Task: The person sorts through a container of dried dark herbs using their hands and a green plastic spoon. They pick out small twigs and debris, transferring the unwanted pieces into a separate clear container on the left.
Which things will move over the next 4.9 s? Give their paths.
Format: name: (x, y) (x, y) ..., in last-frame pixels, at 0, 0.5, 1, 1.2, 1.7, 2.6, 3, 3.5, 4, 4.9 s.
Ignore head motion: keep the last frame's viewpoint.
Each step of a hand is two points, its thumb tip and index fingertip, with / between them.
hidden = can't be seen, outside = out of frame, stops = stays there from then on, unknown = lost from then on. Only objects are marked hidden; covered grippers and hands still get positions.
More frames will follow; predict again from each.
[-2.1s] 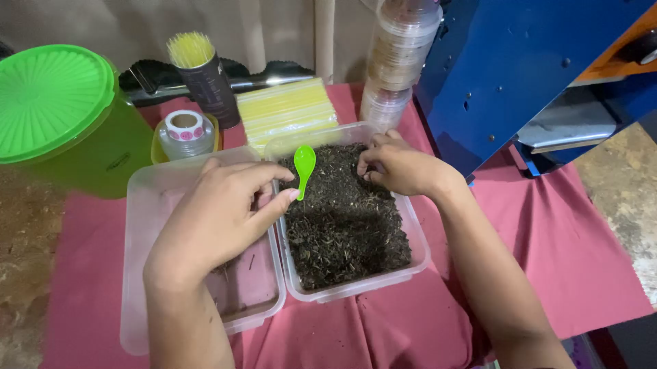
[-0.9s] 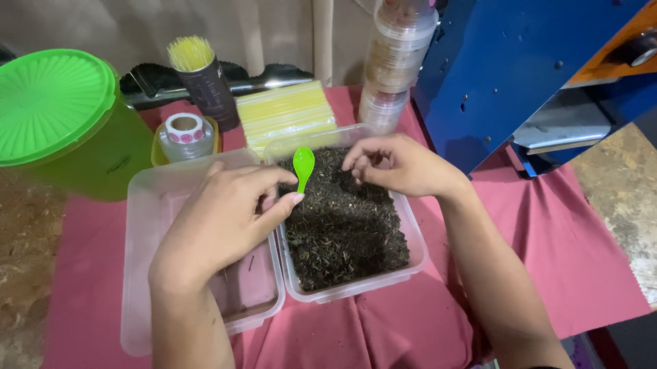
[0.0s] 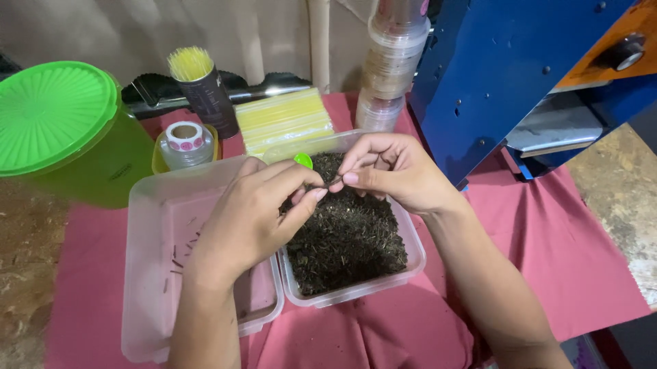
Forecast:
thin brown twig: (332, 182) (325, 177) (279, 187) (229, 188) hidden hidden hidden hidden hidden hidden
left hand: (320, 196)/(320, 189) (313, 181)/(308, 188) (264, 198)/(267, 197) (206, 197)/(222, 192) (161, 200)/(165, 184) (242, 176)/(246, 173) (268, 187)/(265, 181) (268, 188)/(266, 185) (263, 190)/(262, 183) (260, 195)/(260, 189)
right hand: (344, 179)/(343, 173) (340, 173)/(339, 168) (291, 180)/(292, 176) (243, 183)/(242, 179) (248, 167)/(232, 160) (472, 124)/(455, 119) (472, 122)/(460, 117) (470, 119)/(464, 116) (370, 198)/(368, 205) (360, 200)/(354, 206)

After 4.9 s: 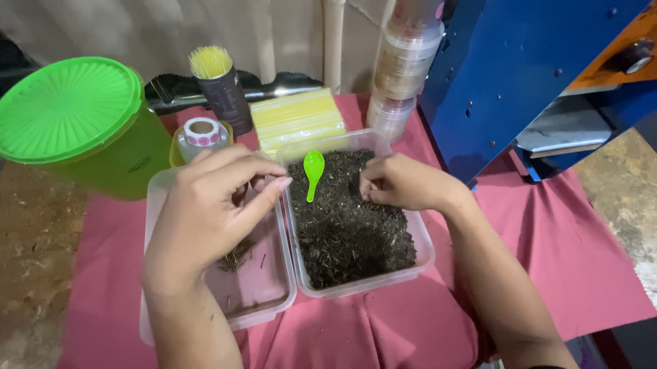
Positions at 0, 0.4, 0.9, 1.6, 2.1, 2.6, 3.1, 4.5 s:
thin brown twig: hidden hidden hidden hidden (350, 199) (358, 204) (365, 208) (265, 205)
left hand: (285, 183)/(284, 178) (324, 200)/(318, 189) (316, 194)/(312, 189) (311, 192)/(308, 187) (326, 203)/(325, 189) (344, 216)/(347, 210) (357, 218)/(354, 218) (253, 216)/(252, 227)
right hand: (373, 195)/(367, 201) (363, 202)/(366, 207) (371, 172)/(387, 181) (383, 187)/(378, 194) (363, 199)/(358, 200) (365, 203)/(370, 206) (371, 207)/(376, 210) (273, 202)/(277, 203)

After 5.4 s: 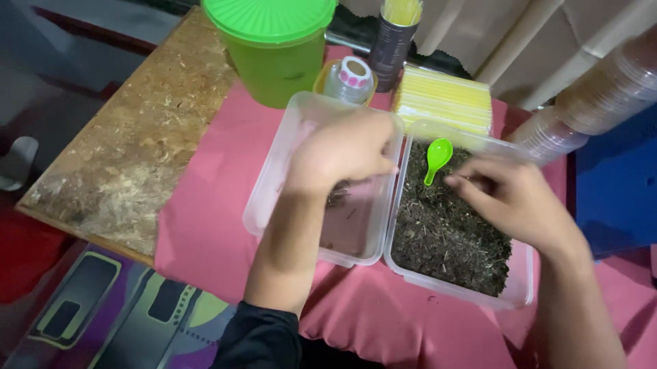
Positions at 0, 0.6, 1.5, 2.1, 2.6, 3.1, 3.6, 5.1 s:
thin brown twig: hidden hidden hidden hidden hidden (468, 163) (358, 159) hidden
left hand: (391, 170)/(373, 172) (455, 203)/(439, 203) (450, 202)/(450, 204) (453, 203)/(451, 206) (471, 213)/(481, 195) (455, 172)/(458, 163) (348, 161)/(341, 167) (516, 200)/(521, 185)
right hand: (453, 183)/(450, 187) (549, 207)/(545, 213) (490, 245)/(486, 240) (479, 242)/(478, 237) (506, 219)/(504, 213) (475, 169)/(473, 167) (377, 159)/(373, 161) (529, 231)/(508, 218)

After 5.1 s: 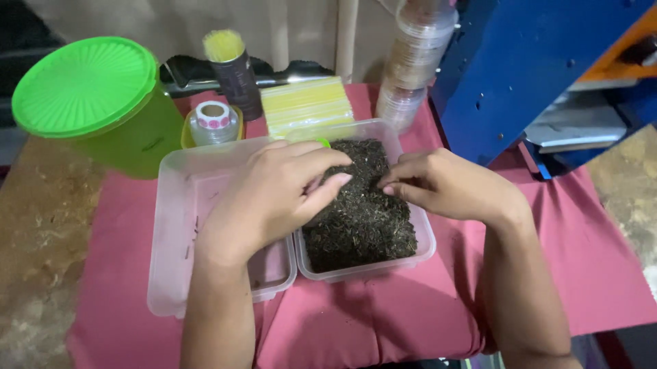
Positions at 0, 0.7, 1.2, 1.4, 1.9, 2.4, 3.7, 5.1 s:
left hand: (345, 180)/(350, 164) (306, 177)/(311, 165) (310, 181)/(313, 169) (311, 181)/(314, 170) (312, 181)/(311, 169) (313, 181)/(315, 170) (318, 183)/(319, 173) (321, 184)/(319, 174)
right hand: (390, 193)/(375, 189) (399, 171)/(393, 170) (404, 168)/(399, 165) (408, 170)/(402, 168) (418, 165)/(410, 161) (389, 154)/(384, 146) (388, 148)/(399, 144) (395, 164)/(392, 165)

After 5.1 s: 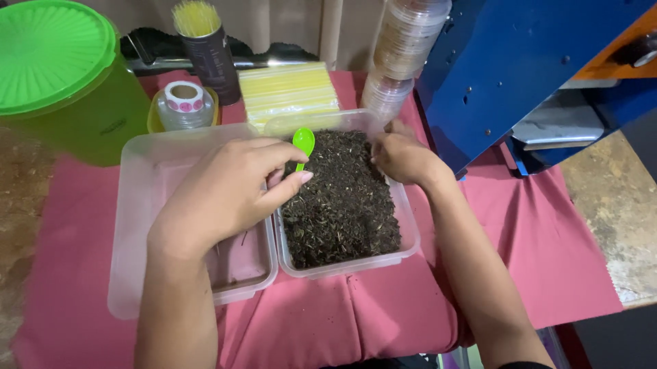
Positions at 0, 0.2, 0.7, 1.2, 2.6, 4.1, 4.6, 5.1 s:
green plastic spoon: (303, 146) (303, 146) (303, 146) (303, 146) (303, 146) (303, 146) (307, 160) (319, 165)
thin brown twig: hidden hidden (339, 171) (320, 182) hidden hidden hidden hidden
left hand: (306, 177)/(304, 166) (312, 179)/(316, 166) (330, 177)/(332, 173) (314, 180)/(292, 196) (148, 183)/(139, 199) (300, 170)/(301, 167) (291, 147)/(298, 148) (291, 154)/(298, 154)
right hand: (379, 157)/(376, 158) (379, 156)/(372, 158) (348, 174)/(349, 174) (325, 181)/(329, 183) (206, 192)/(203, 190) (380, 147)/(386, 151) (321, 199)/(309, 193) (335, 191)/(328, 187)

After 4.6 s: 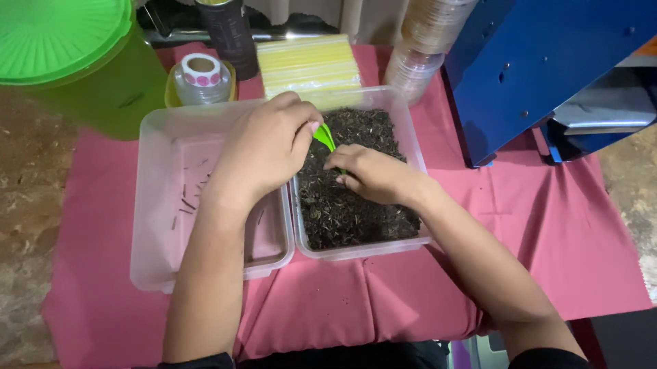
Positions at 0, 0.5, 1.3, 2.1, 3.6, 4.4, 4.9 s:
green plastic spoon: (325, 137) (338, 142) (368, 219) (366, 236) (338, 188) (349, 169) (378, 188)
left hand: (311, 122)/(318, 124) (312, 130)/(318, 130) (316, 136)/(317, 135) (317, 140)/(319, 141) (321, 148)/(324, 148) (320, 152)/(323, 148) (319, 153)/(324, 147)
right hand: (340, 179)/(327, 172) (356, 170)/(348, 166) (360, 189)/(345, 197) (368, 240)/(360, 240) (349, 198)/(344, 199) (358, 180)/(347, 180) (385, 195)/(373, 194)

